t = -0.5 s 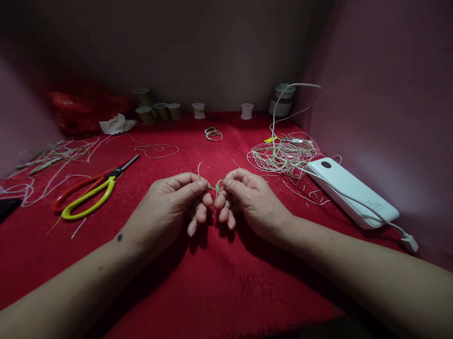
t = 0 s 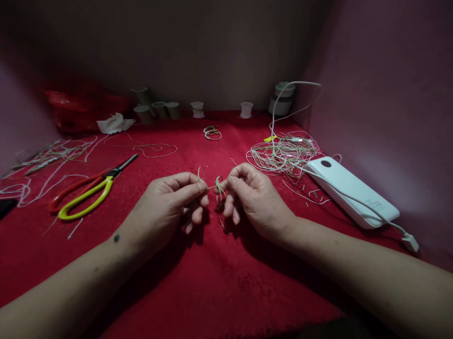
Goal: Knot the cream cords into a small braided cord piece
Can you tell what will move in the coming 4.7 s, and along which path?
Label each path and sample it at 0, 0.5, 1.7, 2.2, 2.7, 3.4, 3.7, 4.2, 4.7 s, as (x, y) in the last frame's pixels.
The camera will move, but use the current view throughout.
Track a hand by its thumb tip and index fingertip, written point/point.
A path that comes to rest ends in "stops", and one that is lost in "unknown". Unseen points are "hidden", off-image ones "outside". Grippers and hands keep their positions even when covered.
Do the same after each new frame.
small knotted cream cord piece: (218, 186) (217, 190) (220, 197) (217, 196) (199, 181) (203, 185) (207, 183) (212, 190) (214, 193)
left hand: (210, 186)/(205, 199) (211, 189)/(207, 178) (223, 198)/(227, 210) (221, 190)/(215, 207) (203, 177)/(192, 191) (203, 177)/(192, 196) (210, 185)/(212, 196) (214, 193)/(218, 201) (215, 191)/(214, 196)
right hand: (226, 177)/(229, 182) (221, 184)/(226, 188) (224, 181)/(230, 185) (221, 179)/(225, 185) (217, 192)/(220, 194) (211, 214)/(216, 212) (211, 201)/(215, 195) (214, 190)/(221, 193) (214, 192)/(220, 202)

